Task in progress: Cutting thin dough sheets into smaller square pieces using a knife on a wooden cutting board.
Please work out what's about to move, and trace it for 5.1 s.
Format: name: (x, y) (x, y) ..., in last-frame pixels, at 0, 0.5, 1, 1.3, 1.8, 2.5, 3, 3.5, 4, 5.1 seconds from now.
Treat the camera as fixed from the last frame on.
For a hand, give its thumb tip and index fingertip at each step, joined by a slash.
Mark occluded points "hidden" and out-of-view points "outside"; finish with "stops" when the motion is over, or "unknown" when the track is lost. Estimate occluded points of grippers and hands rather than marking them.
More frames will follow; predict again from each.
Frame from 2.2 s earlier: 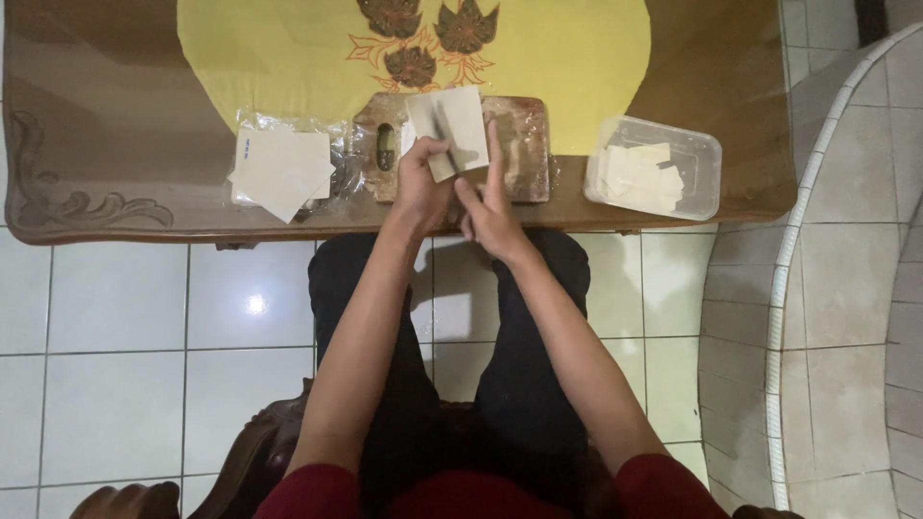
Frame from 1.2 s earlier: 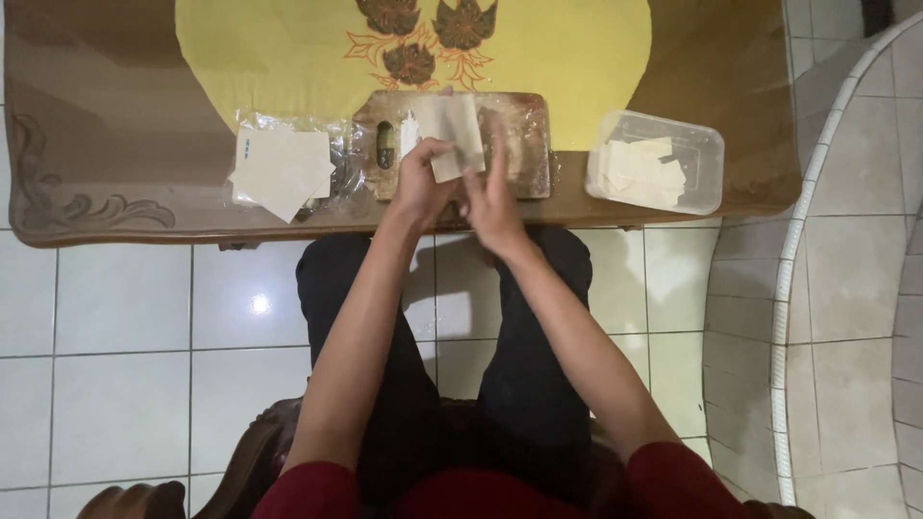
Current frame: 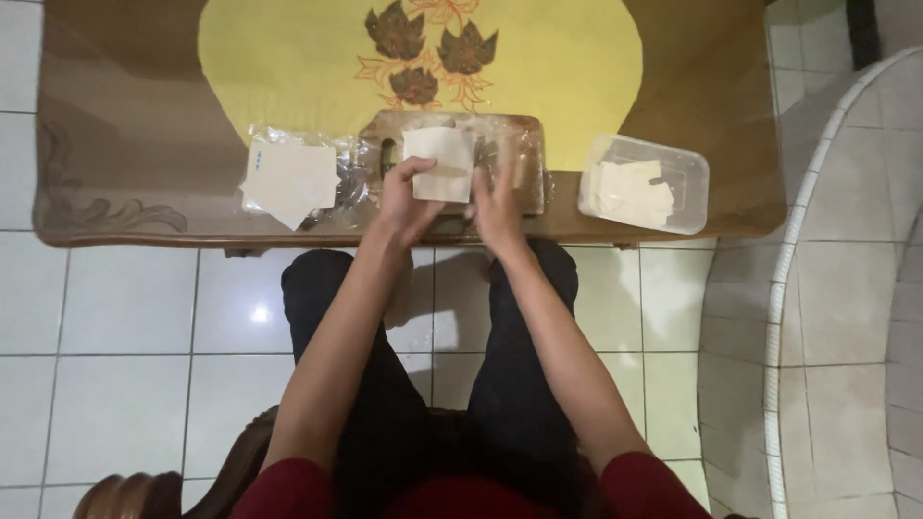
dark-bladed kitchen knife: (477, 153) (463, 129) (442, 156) (442, 148) (447, 160) (447, 164) (468, 145) (431, 167) (467, 154) (445, 175)
square pale dough sheet: (440, 163) (438, 145) (451, 168) (454, 157) (442, 168) (450, 165) (447, 167) (449, 182) (433, 171) (456, 178)
left hand: (432, 167)/(445, 146) (432, 156)/(440, 129) (445, 189)/(454, 160) (449, 177)/(453, 151) (436, 186)/(443, 166) (445, 177)/(449, 158) (450, 166)/(447, 130) (439, 201)/(443, 186) (429, 162)/(437, 128) (442, 202)/(441, 176)
right hand: (476, 160)/(506, 125) (467, 147)/(517, 95) (474, 152)/(520, 113) (451, 157)/(498, 113) (452, 166)/(495, 129) (448, 178)/(493, 133) (479, 161)/(518, 124) (443, 193)/(479, 140) (454, 176)/(496, 135) (451, 189)/(490, 138)

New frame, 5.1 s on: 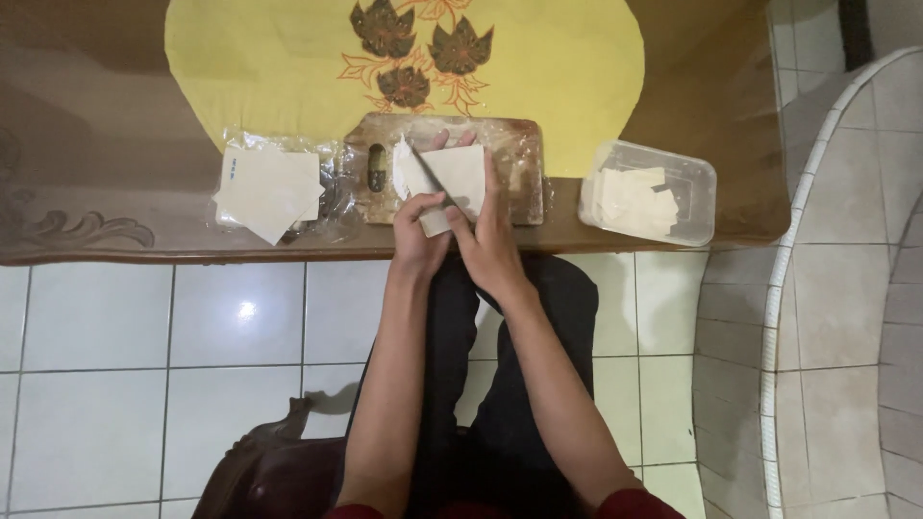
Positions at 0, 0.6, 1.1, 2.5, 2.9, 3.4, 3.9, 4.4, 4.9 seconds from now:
dark-bladed kitchen knife: (440, 189) (481, 188) (557, 150) (456, 192) (445, 186) (439, 188) (433, 181) stops
square pale dough sheet: (448, 186) (443, 187) (474, 163) (442, 170) (443, 168) (431, 166) stops
left hand: (434, 211)/(433, 183) (438, 191)/(441, 133) (406, 181)/(435, 134) (435, 204)/(441, 123) (438, 201)/(445, 151) (422, 193)/(424, 139) (421, 192)/(422, 142) (412, 190)/(420, 138) (420, 190)/(426, 142)
right hand: (446, 205)/(488, 149) (467, 191)/(518, 143) (517, 155)/(590, 120) (470, 204)/(519, 137) (458, 198)/(501, 138) (452, 201)/(490, 139) (443, 193)/(492, 131) (443, 185)/(496, 121) (438, 184)/(487, 124)

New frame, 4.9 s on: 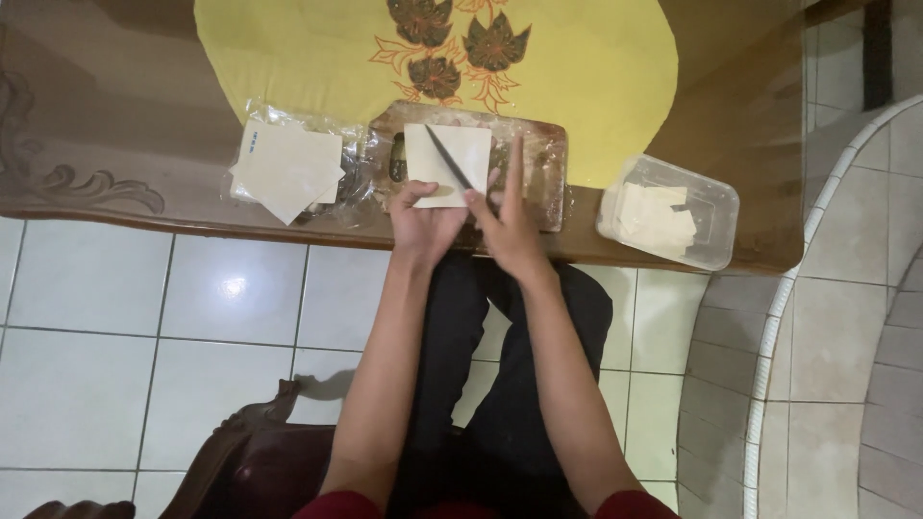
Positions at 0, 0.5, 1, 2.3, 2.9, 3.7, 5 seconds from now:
dark-bladed kitchen knife: (459, 174) (453, 168) (467, 165) (456, 170) (448, 176) (468, 158) (451, 174)
left hand: (440, 184)/(450, 135) (446, 200)/(456, 165) (438, 188)/(452, 144) (435, 189)/(445, 147) (435, 190)/(446, 146) (441, 193)/(451, 150) (453, 192)/(464, 158)
right hand: (462, 181)/(518, 124) (472, 171)/(536, 121) (476, 173)/(539, 126) (457, 188)/(513, 140) (453, 180)/(510, 134) (459, 170)/(514, 125) (460, 181)/(494, 135)

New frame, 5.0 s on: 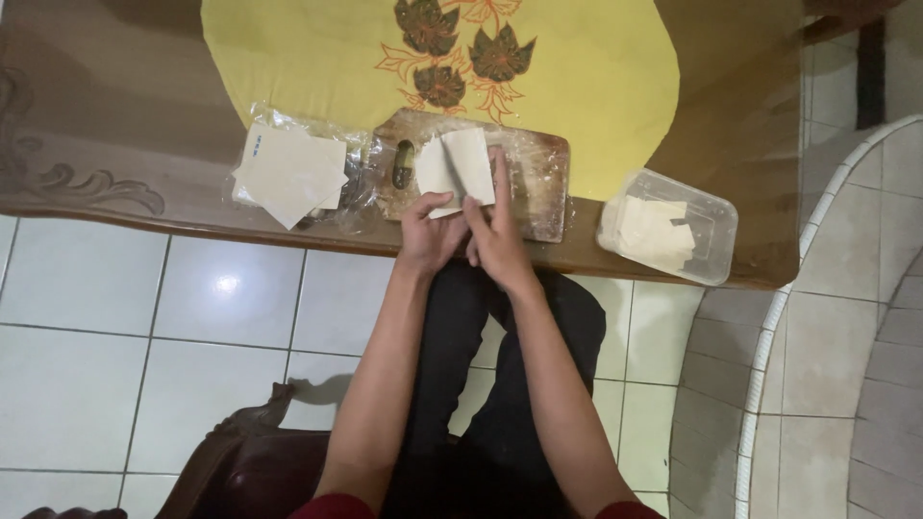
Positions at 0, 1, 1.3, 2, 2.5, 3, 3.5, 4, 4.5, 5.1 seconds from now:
dark-bladed kitchen knife: (457, 183) (513, 157) (522, 170) (499, 188) (492, 179) (467, 181) (495, 167) (504, 166) (491, 172) (508, 166)
left hand: (457, 201)/(469, 167) (450, 192)/(464, 152) (437, 182)/(459, 151) (443, 160)/(462, 132) (448, 188)/(467, 164) (455, 177)/(478, 154) (445, 183)/(465, 158) (448, 178)/(469, 152) (462, 183)/(482, 150) (462, 193)/(482, 163)
right hand: (466, 191)/(500, 146) (514, 169)/(546, 134) (488, 199)/(533, 153) (459, 219)/(530, 137) (497, 187)/(544, 154) (476, 193)/(516, 156) (499, 183)/(543, 147) (512, 179)/(554, 145) (497, 185)/(537, 150) (514, 184)/(552, 155)

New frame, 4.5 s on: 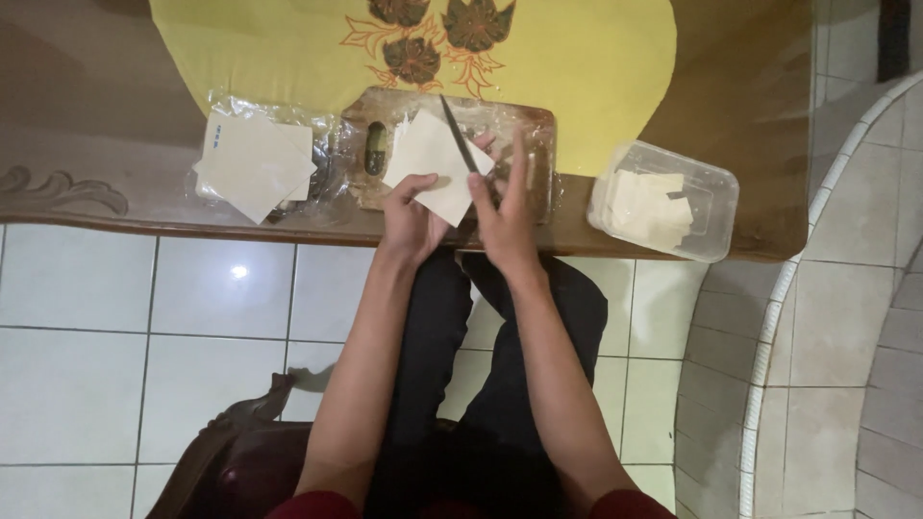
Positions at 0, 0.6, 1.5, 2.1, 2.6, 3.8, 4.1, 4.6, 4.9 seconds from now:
dark-bladed kitchen knife: (467, 156) (487, 149) (467, 168) (467, 168) (446, 184) (461, 180) (455, 179) (494, 154) (451, 173)
left hand: (439, 169)/(460, 132) (441, 180)/(461, 146) (445, 191)/(459, 166) (435, 186)/(453, 157) (428, 201)/(440, 168) (448, 187)/(458, 112) (441, 172)/(461, 134) (424, 179)/(440, 151) (429, 172)/(442, 106)
right hand: (474, 170)/(517, 130) (494, 168)/(534, 133) (472, 171)/(510, 125) (469, 178)/(517, 127) (450, 194)/(496, 128) (453, 190)/(518, 128) (457, 187)/(513, 124) (463, 180)/(522, 124) (457, 189)/(511, 128)

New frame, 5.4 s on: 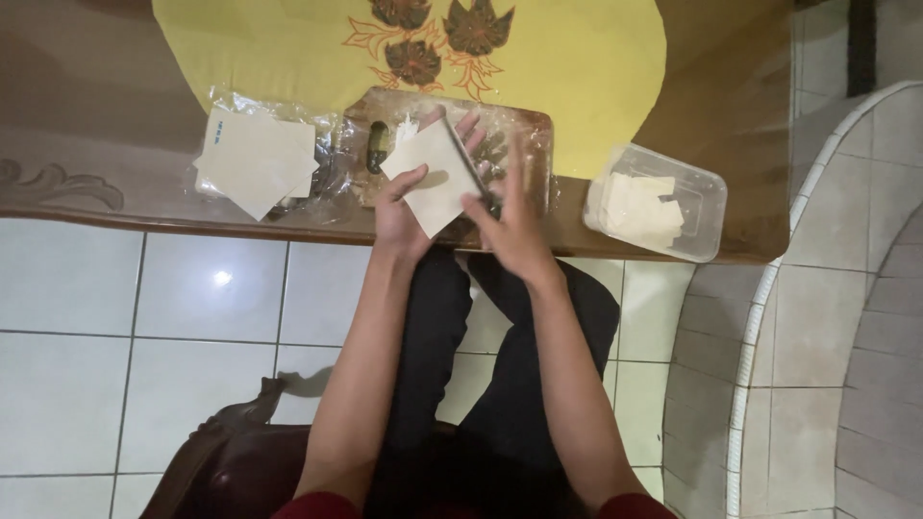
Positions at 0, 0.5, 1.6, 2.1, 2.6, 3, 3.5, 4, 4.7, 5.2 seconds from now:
dark-bladed kitchen knife: (475, 176) (472, 166) (516, 156) (452, 186) (476, 174) (449, 170) (468, 158) (449, 160) (473, 158) (445, 174)
square pale dough sheet: (433, 176) (432, 174) (455, 171) (471, 178) (458, 169) (455, 165) (451, 169) stops
left hand: (430, 169)/(443, 105) (423, 164)/(437, 102) (436, 160)/(455, 140) (445, 151)/(483, 151) (457, 169)/(469, 130) (452, 180)/(464, 148) (455, 176)/(463, 148) (445, 174)/(455, 144) (444, 164)/(458, 131) (442, 172)/(453, 146)
right hand: (458, 189)/(514, 123) (483, 190)/(535, 126) (493, 184)/(520, 134) (447, 217)/(460, 161) (479, 186)/(523, 136) (459, 183)/(516, 129) (476, 171)/(547, 120) (463, 178)/(516, 128) (478, 173)/(540, 121) (453, 186)/(499, 136)

